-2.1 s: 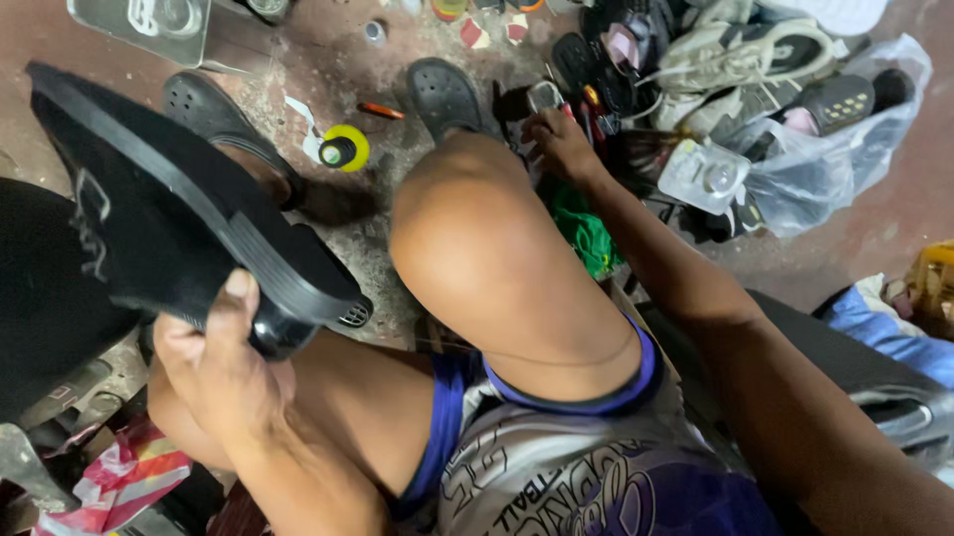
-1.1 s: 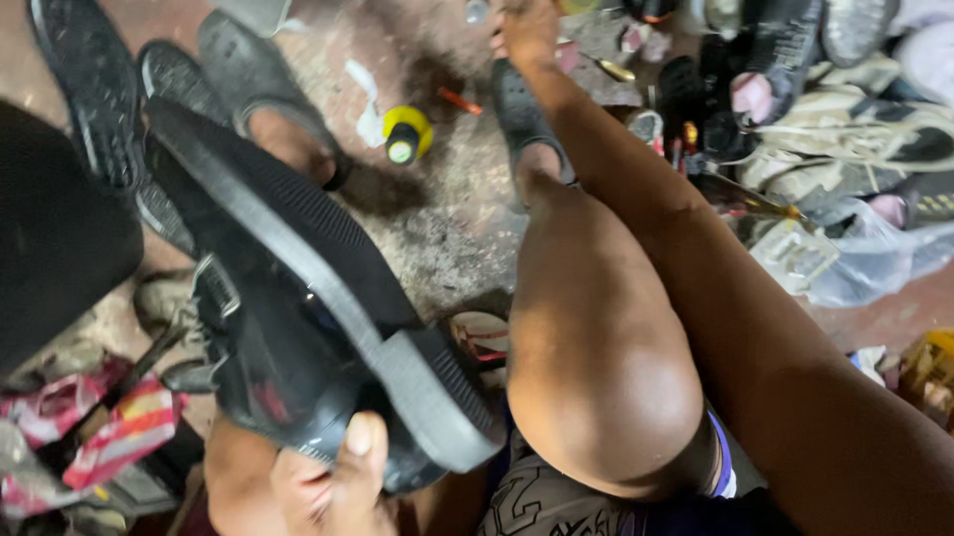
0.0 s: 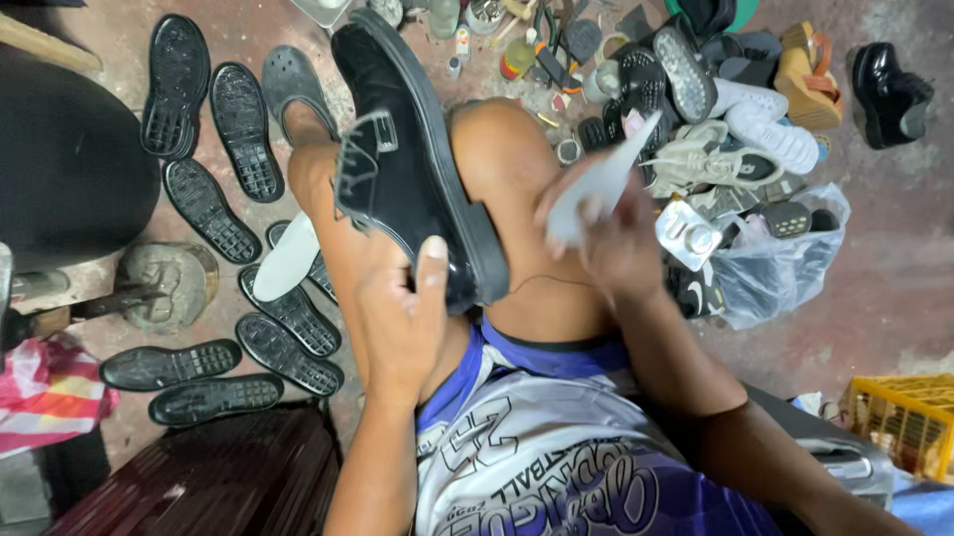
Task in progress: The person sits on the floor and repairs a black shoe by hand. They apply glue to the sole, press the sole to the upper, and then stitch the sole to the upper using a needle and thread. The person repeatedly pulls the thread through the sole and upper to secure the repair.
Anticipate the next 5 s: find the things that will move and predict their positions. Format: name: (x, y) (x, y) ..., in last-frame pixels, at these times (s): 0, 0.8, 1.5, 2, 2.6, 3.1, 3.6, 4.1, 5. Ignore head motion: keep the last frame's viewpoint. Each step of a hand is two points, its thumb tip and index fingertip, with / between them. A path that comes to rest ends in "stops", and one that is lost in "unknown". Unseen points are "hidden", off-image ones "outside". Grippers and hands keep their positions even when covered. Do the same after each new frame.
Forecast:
black leather lace-up shoe: (414, 164) (403, 163) (403, 163) (417, 196) (425, 191) (432, 190) (451, 187) (447, 192) (402, 192)
white plastic glue bottle: (596, 191) (484, 320) (517, 279) (544, 235) (580, 131) (540, 172) (599, 174) (624, 175) (606, 259)
small white bottle cap: (650, 125) (433, 304) (306, 252) hidden hidden hidden hidden hidden hidden
black stitching thread: (549, 280) (608, 276) hidden hidden (524, 245) hidden hidden hidden (580, 219)
left hand: (431, 247)/(423, 236) (475, 300)/(473, 288) (307, 248)/(323, 234) (487, 223)/(462, 237) (414, 132)/(410, 173) (449, 122)/(436, 169) (509, 201)/(489, 267) (523, 211)/(518, 202) (516, 216)/(525, 215)
right hand: (586, 204)/(568, 189) (466, 355)/(459, 303) (504, 307)/(488, 285) (521, 255)/(517, 234) (537, 165)/(544, 134) (512, 201)/(510, 163) (556, 209)/(567, 170) (627, 199)/(620, 158) (586, 268)/(610, 239)

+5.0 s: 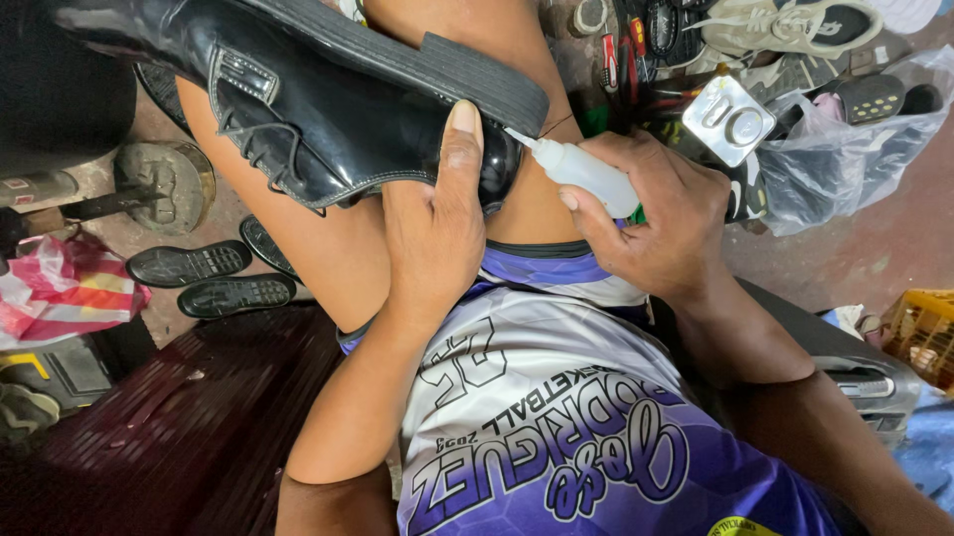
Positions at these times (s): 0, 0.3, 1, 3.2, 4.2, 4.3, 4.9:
black leather lace-up shoe: (320, 97) (321, 103) (324, 109) outside (296, 20) (294, 56) (293, 148)
white plastic glue bottle: (587, 176) (584, 192) (600, 213) hidden hidden hidden hidden
black stitching thread: (560, 122) (559, 127) (557, 135) (532, 90) (496, 103) (497, 114) (503, 171)
left hand: (464, 124)/(485, 121) (461, 132)/(484, 137) (463, 125)/(486, 136) outside (343, 34)/(376, 13) (347, 61)/(385, 45) (337, 155)/(376, 121)
right hand: (564, 186)/(592, 149) (561, 198)/(590, 165) (576, 217)/(604, 186) unknown

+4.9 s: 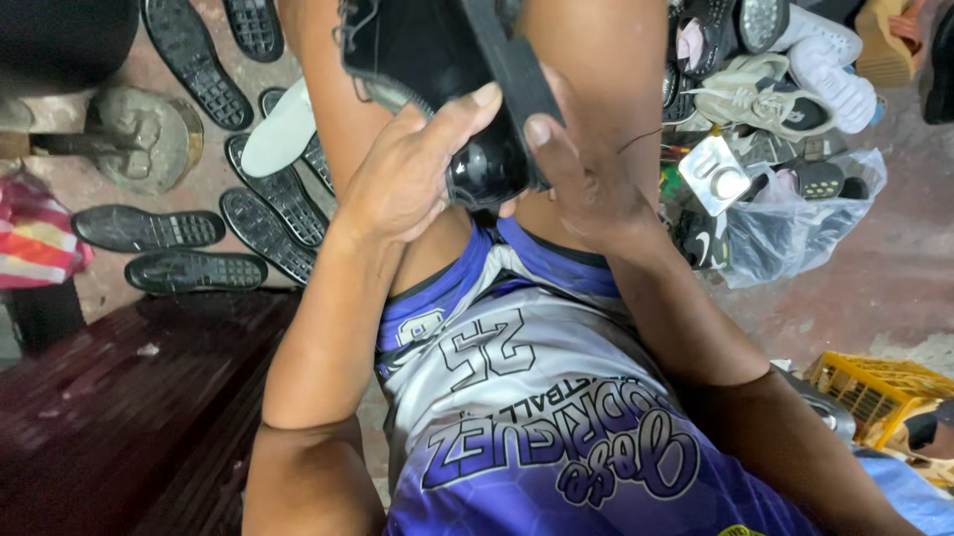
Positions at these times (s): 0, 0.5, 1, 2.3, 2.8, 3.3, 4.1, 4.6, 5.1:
black leather lace-up shoe: (447, 77) (438, 93) (448, 94) (442, 104) (453, 105) (448, 95) (441, 117) (440, 117) (448, 132)
black stitching thread: (638, 138) (627, 142) (637, 145) (624, 209) (625, 207) (623, 201) (609, 213) (609, 213) (617, 218)
left hand: (483, 95)/(513, 76) (461, 102)/(484, 68) (467, 91)/(498, 78) unknown
right hand: (539, 124)/(512, 67) (514, 137)/(500, 71) (525, 129)/(513, 57) (527, 101)/(419, 108) (529, 103)/(427, 107) (527, 99)/(424, 104) (513, 104)/(424, 104) (512, 106)/(424, 105) (489, 156)/(456, 86)

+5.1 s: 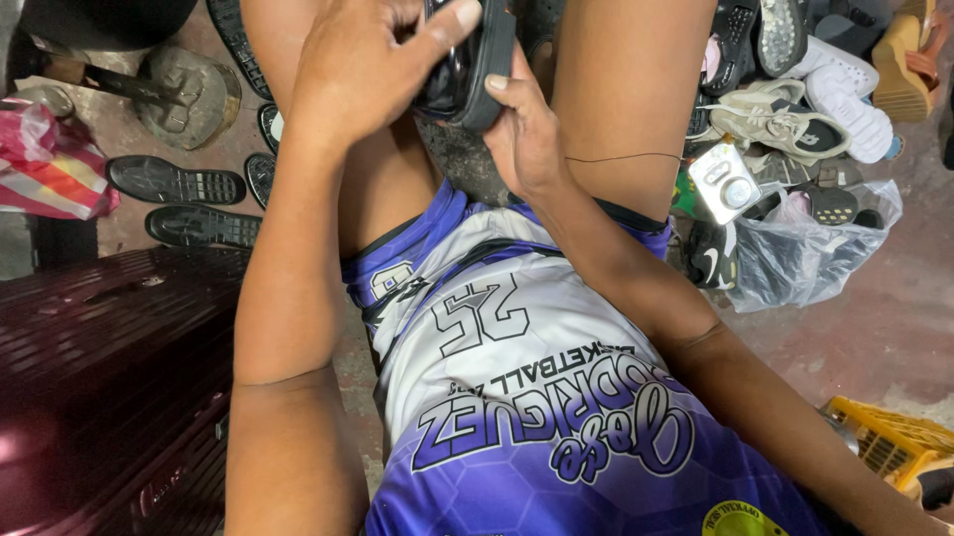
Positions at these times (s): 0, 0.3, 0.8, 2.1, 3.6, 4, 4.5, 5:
black leather lace-up shoe: (465, 57) (466, 56) (418, 48) outside outside outside outside outside
small white bottle cap: hidden hidden hidden hidden hidden hidden (340, 76) (527, 153)
black stitching thread: (619, 156) (623, 150) (595, 144) (632, 156) (618, 164) (617, 163) (631, 166) (698, 136)
left hand: (454, 21)/(422, 48) (469, 25)/(469, 40) (436, 45)/(435, 62) (399, 6)/outside outside outside (401, 75)/outside (571, 167)/(526, 30)
right hand: (501, 82)/(478, 23) (507, 54)/(478, 20) (465, 61)/(451, 42) outside outside outside (522, 42)/(471, 27) (530, 176)/(538, 132)

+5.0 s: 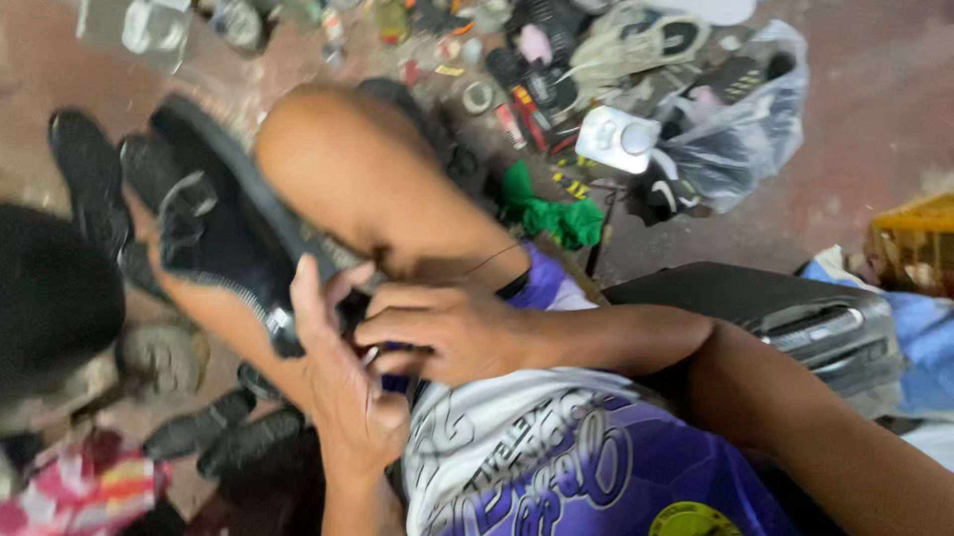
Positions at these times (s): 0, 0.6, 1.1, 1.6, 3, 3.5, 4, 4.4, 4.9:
black leather lace-up shoe: (238, 216) (259, 132) (317, 209) (123, 152) (176, 125) (185, 159) (193, 151) (185, 180) (163, 210)
small white bottle cap: (370, 357) (447, 257) (478, 274) (509, 6) hidden hidden hidden hidden hidden
brass-handled stitching awl: hidden (449, 62) (449, 62) (449, 62) (449, 62) (475, 69) (509, 78) (546, 88) (657, 78)
black stitching thread: (489, 261) (463, 285) (477, 296) (482, 264) (458, 164) (394, 183) (324, 204) (343, 254) (393, 190)
left hand: (379, 403)/(296, 281) (362, 243)/(322, 174) (338, 192)/(311, 134) (152, 210)/(162, 185) (186, 177)/(211, 179) (210, 205)/(231, 222) (190, 161)/(201, 204) (176, 168)/(188, 233) (163, 190)/(186, 250)
right hand: (388, 368)/(365, 338) (463, 266)/(455, 257) (492, 278)/(483, 269) (515, 11)/(517, 2) unknown

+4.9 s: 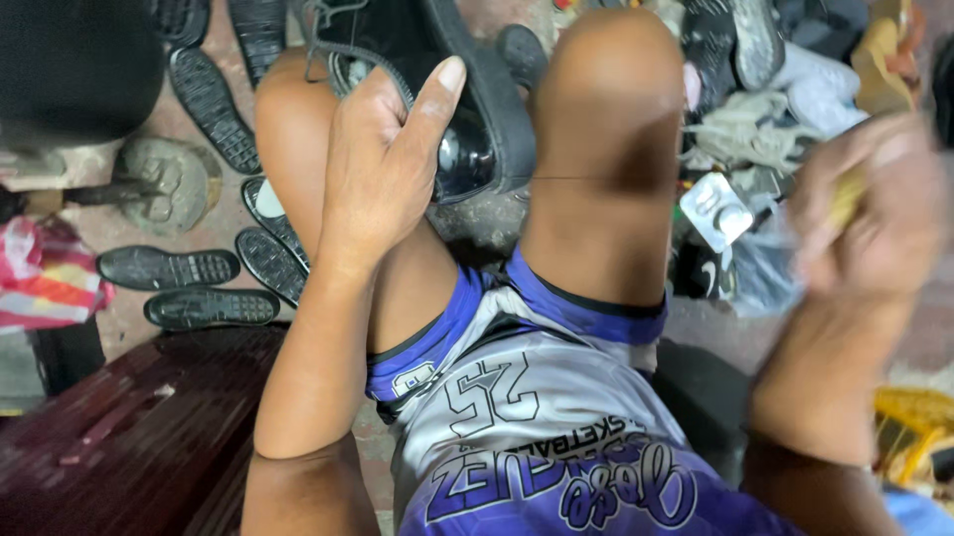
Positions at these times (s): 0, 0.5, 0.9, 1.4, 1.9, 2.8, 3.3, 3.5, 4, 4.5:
black leather lace-up shoe: (432, 86) (480, 141) (473, 157) (485, 160) (482, 169) (456, 153) (476, 164) (477, 178) (470, 184) (467, 185)
brass-handled stitching awl: (845, 201) (654, 267) (603, 266) (595, 243) (596, 247) (555, 253) (603, 261) (608, 236) (588, 246) (552, 238)
black stitching thread: (596, 179) (598, 171) (606, 183) (618, 181) (612, 182) (600, 169) (616, 174) (621, 171) (595, 176) (592, 180)
left hand: (456, 68)/(416, 138) (514, 134)/(477, 175) (502, 142)/(482, 169) (531, 175)/(491, 195) (535, 246)/(512, 206) (513, 233)/(475, 171) (467, 234)/(474, 208) (485, 238)/(473, 227) (455, 197)/(453, 198) (452, 229)/(447, 227)
right hand: (867, 164)/(831, 181) (629, 246)/(615, 225) (586, 247)/(563, 221) (599, 252)/(579, 218) (588, 243)/(572, 220) (537, 219)/(538, 211) (561, 228)/(576, 229) (561, 228)/(577, 227) (553, 237)/(562, 231) (550, 238)/(557, 227)

